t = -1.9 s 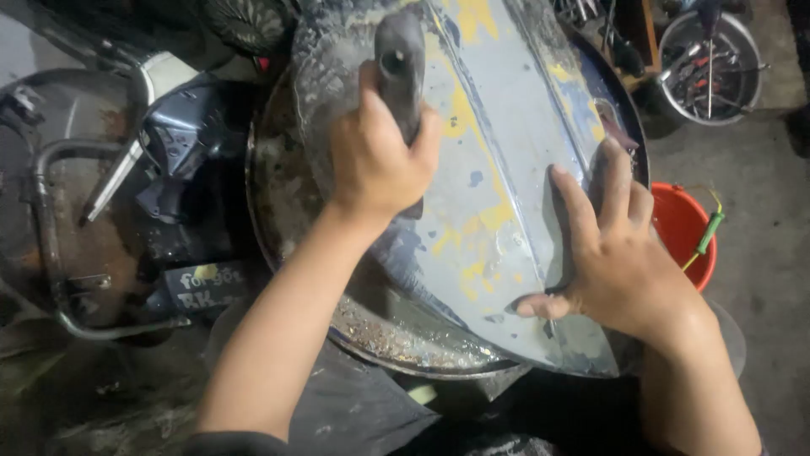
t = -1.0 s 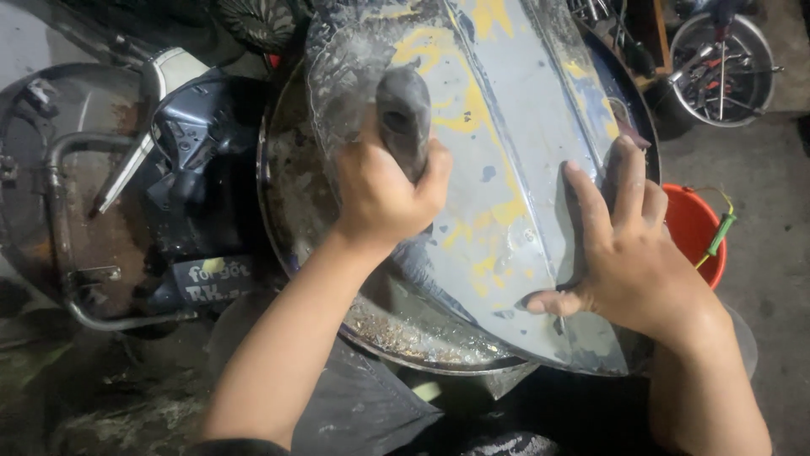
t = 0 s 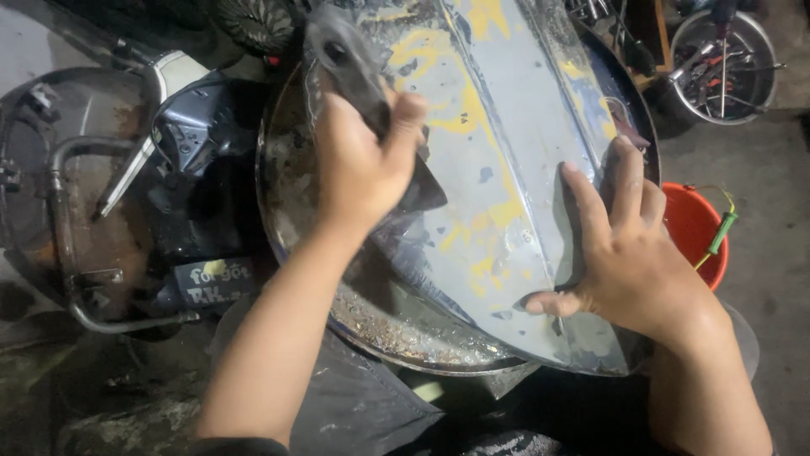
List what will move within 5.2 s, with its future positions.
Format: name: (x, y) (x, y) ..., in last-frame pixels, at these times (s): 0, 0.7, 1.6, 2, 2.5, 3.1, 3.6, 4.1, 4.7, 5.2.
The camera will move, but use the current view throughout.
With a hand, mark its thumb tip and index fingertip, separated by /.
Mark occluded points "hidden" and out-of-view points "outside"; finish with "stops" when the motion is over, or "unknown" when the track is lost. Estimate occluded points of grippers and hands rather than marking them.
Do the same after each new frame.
metal paint scraper with dark handle: (372, 106) (365, 95) (366, 87) (369, 89) (368, 87) (374, 92) (374, 93) (371, 94) (361, 96) (369, 103)
left hand: (418, 89)/(398, 95) (411, 131)/(393, 89) (409, 145)/(401, 78) (418, 146)/(397, 86) (420, 153)/(392, 85) (419, 142)/(403, 94) (421, 138)/(402, 87) (412, 140)/(395, 90) (407, 144)/(390, 109) (414, 152)/(394, 118)

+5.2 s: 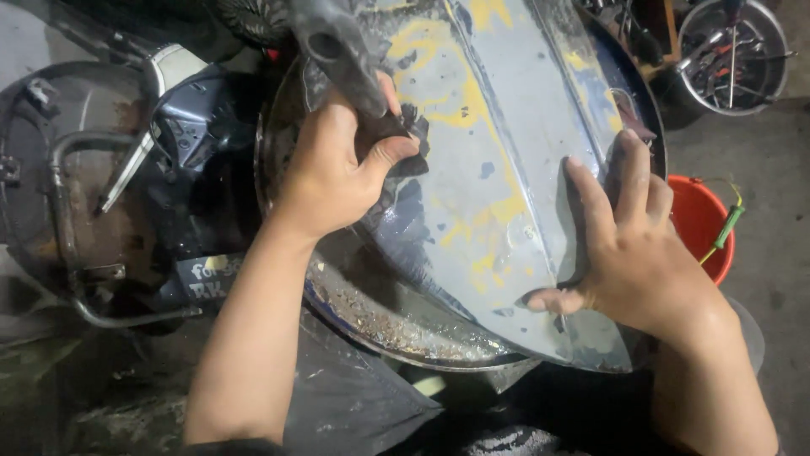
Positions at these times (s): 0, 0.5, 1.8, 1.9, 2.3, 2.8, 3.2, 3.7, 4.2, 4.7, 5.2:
metal paint scraper with dark handle: (367, 96) (364, 93) (389, 120) (381, 114) (378, 114) (374, 115) (361, 113) (364, 112) (363, 116) (368, 118) (360, 109)
left hand: (414, 146)/(393, 112) (416, 138)/(392, 99) (426, 186)/(422, 137) (426, 162)/(413, 127) (418, 177)/(409, 131) (412, 180)/(405, 140) (415, 167)/(389, 136) (409, 172)/(389, 135) (411, 171)/(390, 139) (412, 177)/(391, 152) (411, 171)/(390, 136)

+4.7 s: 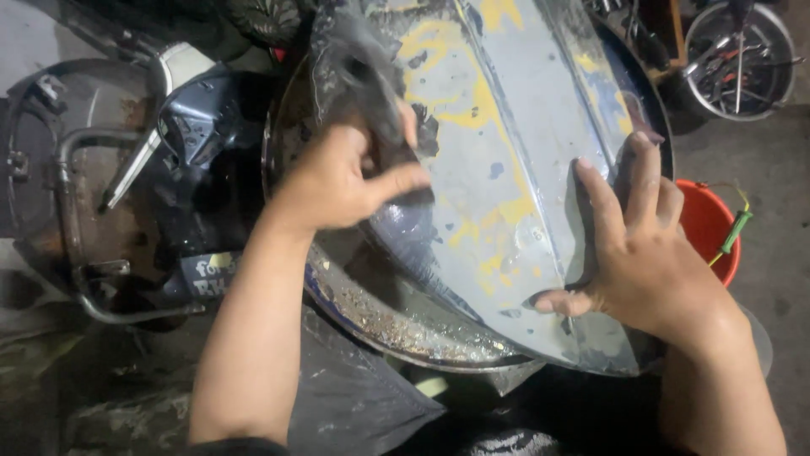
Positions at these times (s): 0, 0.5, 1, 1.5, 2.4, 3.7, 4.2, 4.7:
metal paint scraper with dark handle: (385, 118) (378, 108) (409, 135) (419, 133) (415, 143) (371, 88) stops
left hand: (426, 177)/(407, 152) (426, 171)/(407, 136) (447, 196)/(434, 168) (456, 195)/(448, 162) (445, 210)/(435, 184) (428, 139)/(404, 103) (428, 154)/(409, 120) (428, 141)/(408, 108)

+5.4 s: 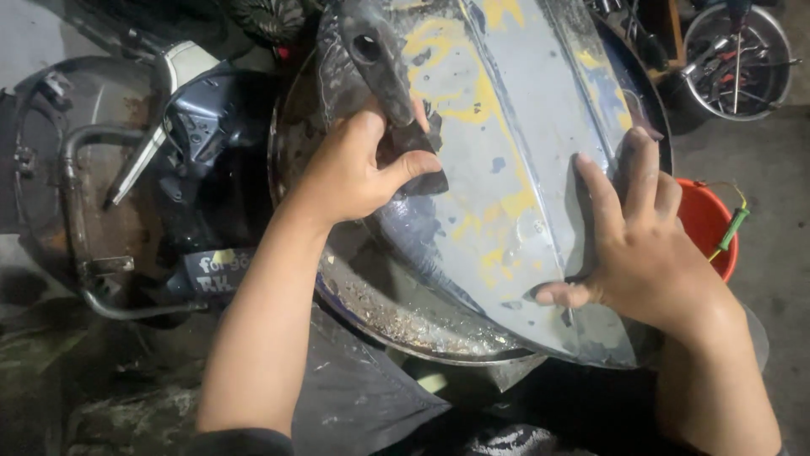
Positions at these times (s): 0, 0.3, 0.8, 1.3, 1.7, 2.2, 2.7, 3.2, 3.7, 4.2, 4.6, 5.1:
metal paint scraper with dark handle: (395, 101) (407, 139) (421, 182) (405, 138) (388, 113) (381, 92) (351, 158) (350, 142) (337, 133) (339, 126) (333, 129) (340, 130)
left hand: (438, 166)/(425, 131) (442, 196)/(434, 164) (431, 243)/(426, 222) (441, 190)/(444, 145) (432, 149)/(423, 106) (433, 132)/(408, 78) (415, 170)/(375, 147) (416, 169)/(375, 149) (413, 160)/(408, 122) (404, 143)/(396, 123) (398, 137)/(384, 128) (409, 144)/(394, 129)

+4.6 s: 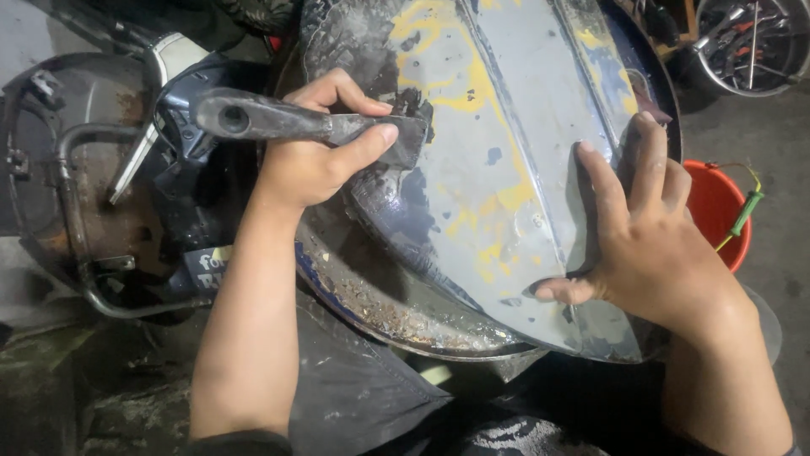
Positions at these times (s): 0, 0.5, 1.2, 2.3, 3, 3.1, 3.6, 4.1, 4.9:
metal paint scraper with dark handle: (319, 125) (326, 126) (326, 122) (357, 73) (416, 49) (410, 44) (393, 37) (394, 43) (396, 125)
left hand: (388, 132)/(373, 123) (400, 140)/(383, 124) (385, 127)/(372, 116) (412, 64)/(400, 48) (463, 19)/outside (455, 10)/outside outside (424, 14)/outside (430, 111)/(403, 78)

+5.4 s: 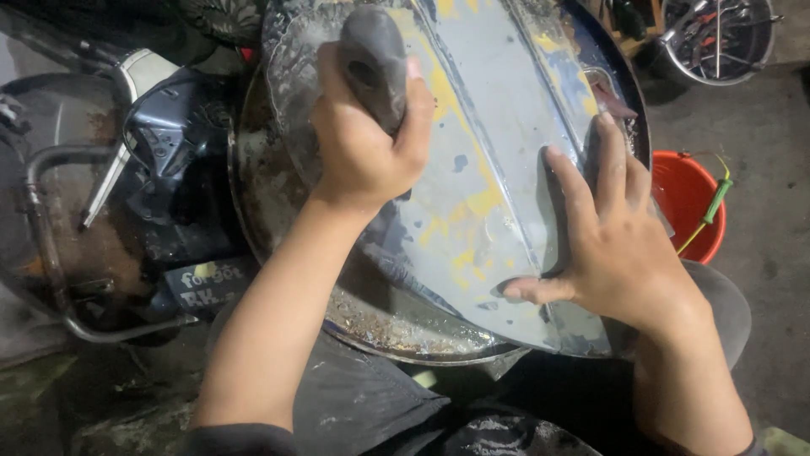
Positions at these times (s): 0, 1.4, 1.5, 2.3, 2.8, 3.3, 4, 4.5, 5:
metal paint scraper with dark handle: (381, 91) (374, 143) (372, 135) (392, 167) (424, 134) (447, 108) (421, 145) (407, 192) (312, 112)
left hand: (418, 76)/(384, 47) (410, 137)/(388, 118) (412, 127)/(394, 111) (424, 157)/(405, 136) (460, 135)/(436, 109) (474, 110)/(449, 87) (456, 147)/(430, 124) (437, 189)/(410, 165) (348, 89)/(289, 26)

